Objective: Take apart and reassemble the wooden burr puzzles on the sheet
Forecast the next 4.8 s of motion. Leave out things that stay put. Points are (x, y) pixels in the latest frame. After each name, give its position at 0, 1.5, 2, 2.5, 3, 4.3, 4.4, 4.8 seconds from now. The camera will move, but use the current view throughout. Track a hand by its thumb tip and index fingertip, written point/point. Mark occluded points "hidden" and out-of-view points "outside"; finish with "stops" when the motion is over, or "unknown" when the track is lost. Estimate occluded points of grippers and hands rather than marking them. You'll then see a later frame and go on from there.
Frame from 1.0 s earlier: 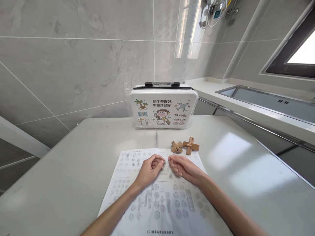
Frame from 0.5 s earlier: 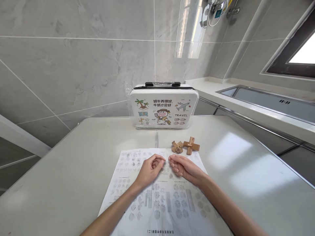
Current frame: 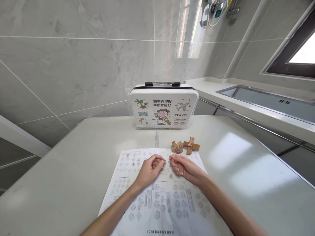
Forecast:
cross-shaped wooden burr puzzle: (191, 146) (194, 142) (196, 141) (196, 138) (170, 154) (163, 157) (163, 156) (162, 154)
left hand: (166, 161)/(166, 163) (166, 161)/(166, 163) (166, 161)/(166, 163) (165, 161)/(166, 163) (161, 162)/(165, 152) (168, 174)/(164, 150) (166, 170)/(163, 150) (164, 164)/(164, 151)
right hand: (172, 156)/(170, 160) (193, 144)/(190, 141) (197, 143)/(196, 142) (198, 140)/(196, 142) (174, 157)/(174, 170) (168, 163)/(169, 170) (168, 163)/(170, 170) (168, 164)/(167, 152)

